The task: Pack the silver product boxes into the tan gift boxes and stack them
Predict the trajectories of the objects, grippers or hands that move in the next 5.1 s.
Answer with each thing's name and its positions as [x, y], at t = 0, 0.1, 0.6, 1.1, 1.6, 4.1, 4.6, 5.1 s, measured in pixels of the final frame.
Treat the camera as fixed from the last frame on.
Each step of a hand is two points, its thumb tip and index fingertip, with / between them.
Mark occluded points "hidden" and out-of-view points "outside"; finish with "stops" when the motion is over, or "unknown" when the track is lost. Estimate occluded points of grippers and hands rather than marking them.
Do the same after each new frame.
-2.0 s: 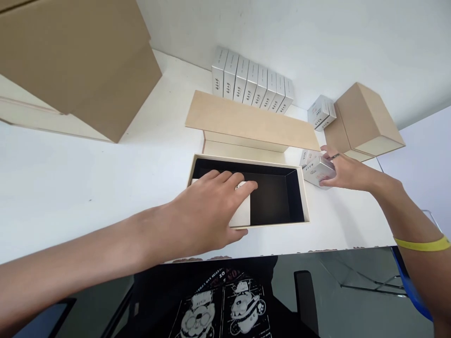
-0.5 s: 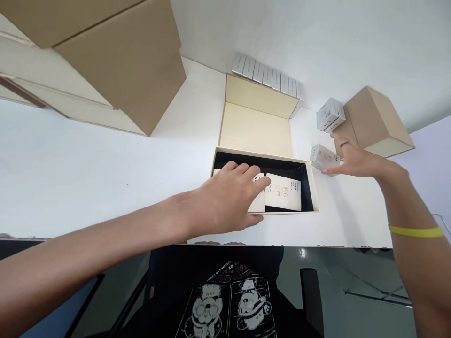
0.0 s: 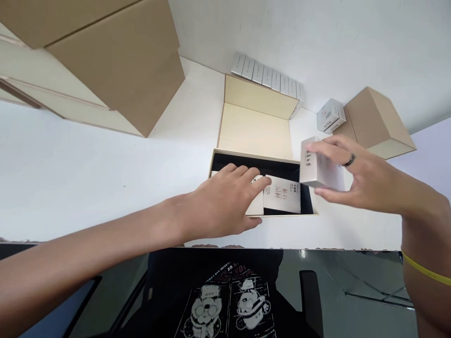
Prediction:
tan gift box with hinged lid: [262, 165] [262, 165] [262, 165] [262, 165] [262, 165] [264, 173] [274, 178] [268, 189]
small silver product box: [321, 166] [307, 179] [284, 195] [282, 198] [281, 196] [295, 196] hidden hidden
left hand: [257, 214]/[264, 182] [256, 214]/[264, 173] [255, 216]/[262, 171] [259, 217]/[260, 190] [244, 220]/[257, 185] [267, 119]/[253, 133] [238, 209]/[240, 182] [235, 233]/[224, 177]
right hand: [319, 188]/[306, 147] [302, 201]/[284, 162] [286, 216]/[270, 199] [263, 221]/[271, 200] [263, 221]/[276, 212] [341, 234]/[334, 223] [325, 223]/[330, 199] [303, 222]/[323, 204]

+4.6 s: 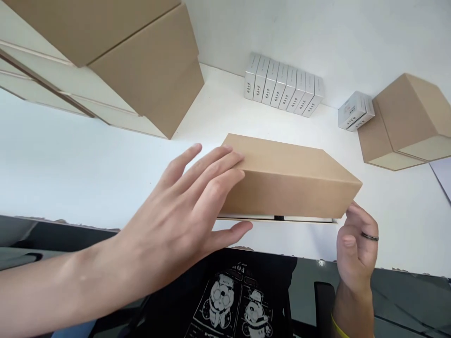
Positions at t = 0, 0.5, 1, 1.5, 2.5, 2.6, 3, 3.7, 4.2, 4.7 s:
tan gift box with hinged lid: [285, 180] [279, 191] [279, 190] [284, 190] [235, 119] [229, 129] [210, 133] [208, 127] [225, 144] [225, 144]
left hand: [245, 212]/[246, 184] [242, 236]/[232, 179] [224, 232]/[218, 156] [221, 227]/[227, 150] unknown
right hand: [344, 234]/[351, 207] [317, 230]/[342, 213] [309, 230]/[349, 206] [311, 224]/[336, 204] [304, 125]/[312, 92] [288, 126]/[294, 109] [236, 112]/[250, 118] [229, 102]/[239, 102] [254, 112]/[279, 95] outside/[32, 105]

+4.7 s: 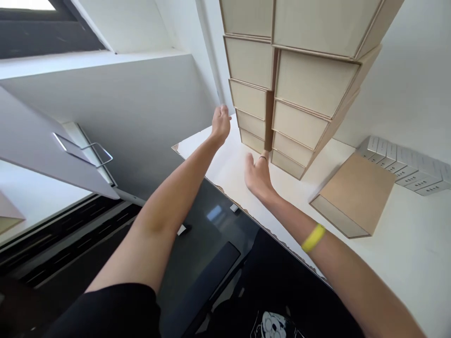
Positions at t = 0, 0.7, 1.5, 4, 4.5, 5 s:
tan gift box with hinged lid: [354, 195] [354, 195] [354, 195] [329, 168] [317, 160] [321, 157]
stack of tan gift boxes: [250, 80] [254, 88] [244, 59] [259, 128] stops
left hand: [225, 100]/[232, 110] [232, 105]/[241, 112] [225, 102]/[230, 109] [316, 162]/[311, 162] [306, 146]/[304, 156] unknown
right hand: [250, 153]/[264, 150] [254, 123]/[266, 128] [242, 116]/[257, 125] [358, 172]/[343, 168] [330, 157]/[328, 156] [357, 168]/[342, 166]

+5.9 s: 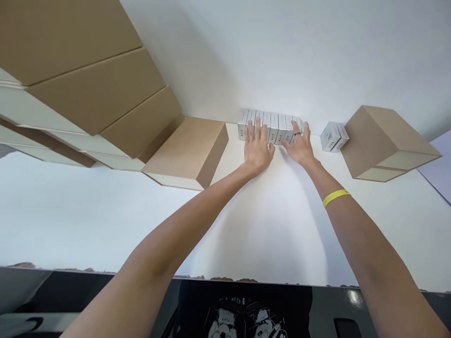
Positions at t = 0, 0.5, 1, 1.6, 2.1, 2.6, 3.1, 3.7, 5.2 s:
long silver product box: [273, 128] [274, 121] [274, 121] [275, 121] [275, 121] [275, 121] [275, 120] [276, 126] [286, 130]
long silver product box: [281, 128] [281, 128] [281, 128] [283, 125] [283, 125] [283, 122] [284, 122] [284, 126] [297, 146]
pair of long silver product boxes: [294, 127] [294, 127] [294, 126] [294, 128] [294, 128] [294, 128] [295, 128] [295, 133] [308, 148]
left hand: [271, 143]/[266, 124] [286, 145]/[280, 128] [283, 142]/[279, 125] [284, 151]/[279, 128] [284, 152]/[278, 130] [290, 149]/[278, 128] [292, 150]/[279, 128] [287, 161]/[277, 139] [280, 150]/[288, 139]
right hand: [282, 142]/[292, 124] [279, 145]/[286, 128] [273, 140]/[277, 125] [272, 144]/[277, 126] [275, 143]/[280, 127] [277, 144]/[282, 129] [278, 147]/[282, 131] [277, 152]/[281, 135] [279, 184]/[287, 171]

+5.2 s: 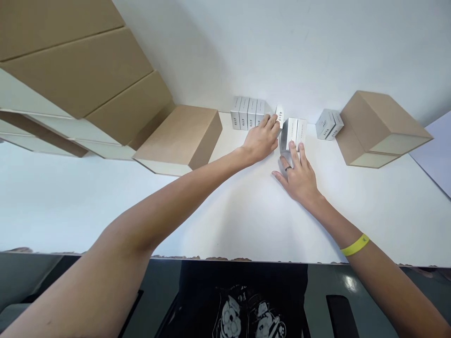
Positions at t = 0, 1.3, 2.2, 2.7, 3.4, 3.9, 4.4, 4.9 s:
long silver product box: [279, 117] [279, 121] [261, 139] [252, 149] [243, 147] [238, 148] stops
long silver product box: [290, 133] [288, 124] [274, 113] [271, 122] [253, 143] [249, 147] [249, 149] [246, 150]
pair of long silver product boxes: [300, 134] [297, 126] [285, 124] [286, 128] [273, 154] [268, 152] [267, 149] [264, 150]
left hand: [273, 138]/[281, 127] [270, 141]/[277, 122] [258, 157]/[254, 133] [247, 168]/[243, 143] [252, 173]/[239, 140] [251, 161]/[256, 134] [255, 165]/[258, 131] [257, 167]/[256, 128]
right hand: [272, 171]/[281, 159] [284, 136]/[297, 122] [260, 116]/[291, 104] [271, 120]/[296, 105] [258, 168]/[276, 135] [259, 166]/[267, 133] [259, 166]/[274, 126] [258, 167]/[276, 129]

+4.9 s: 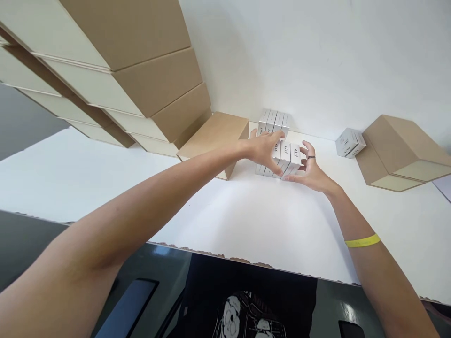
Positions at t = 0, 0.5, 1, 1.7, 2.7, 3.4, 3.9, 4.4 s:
left hand: [283, 175]/[284, 139] [289, 208]/[286, 200] [284, 206]/[286, 195] stops
right hand: [284, 175]/[302, 141] [293, 130]/[301, 126] [281, 139]/[274, 119] [284, 139]/[279, 122] [280, 138]/[271, 118] [279, 136]/[278, 122] [283, 135]/[279, 123] [283, 136]/[278, 121]

